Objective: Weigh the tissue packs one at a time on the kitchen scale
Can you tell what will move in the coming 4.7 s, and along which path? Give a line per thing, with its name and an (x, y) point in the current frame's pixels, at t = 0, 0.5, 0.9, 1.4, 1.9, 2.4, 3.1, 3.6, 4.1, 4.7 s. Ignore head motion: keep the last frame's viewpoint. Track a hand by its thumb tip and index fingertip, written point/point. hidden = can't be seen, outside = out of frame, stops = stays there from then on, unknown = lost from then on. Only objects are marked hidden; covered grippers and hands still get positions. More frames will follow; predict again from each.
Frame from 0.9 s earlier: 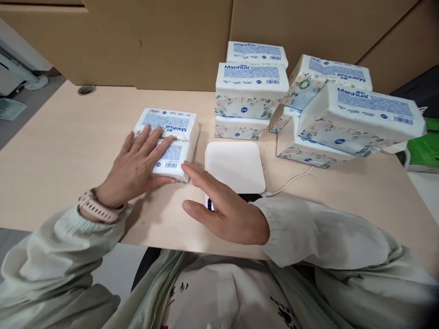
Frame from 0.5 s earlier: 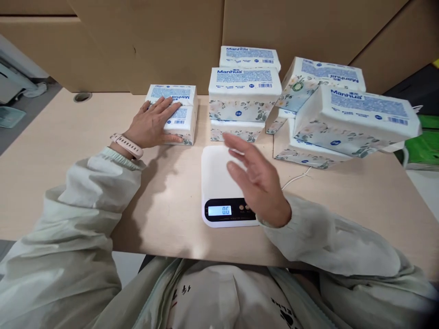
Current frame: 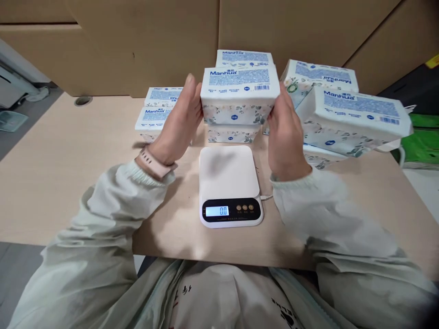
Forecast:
Manhua tissue pack: (239, 95) (232, 158) (232, 158) (232, 158) (232, 158) (231, 159) (207, 140) (149, 99) stops
Manhua tissue pack: (233, 133) (233, 133) (233, 133) (233, 133) (233, 133) (233, 133) (233, 133) (233, 133) (233, 122) (230, 158)
left hand: (195, 72)/(233, 79) (192, 196)/(197, 152) (177, 189)/(185, 154) (178, 192)/(187, 155) (180, 193)/(189, 156) (185, 196)/(190, 157) (175, 188)/(168, 141) (125, 111)/(106, 81) (207, 114)/(217, 111) (196, 197)/(199, 157)
right hand: (281, 93)/(273, 71) (273, 187)/(271, 153) (288, 186)/(280, 159) (287, 185)/(276, 160) (286, 186)/(273, 160) (285, 186)/(274, 161) (251, 173)/(248, 136) (182, 115)/(184, 95) (252, 124)/(253, 107) (264, 180)/(265, 148)

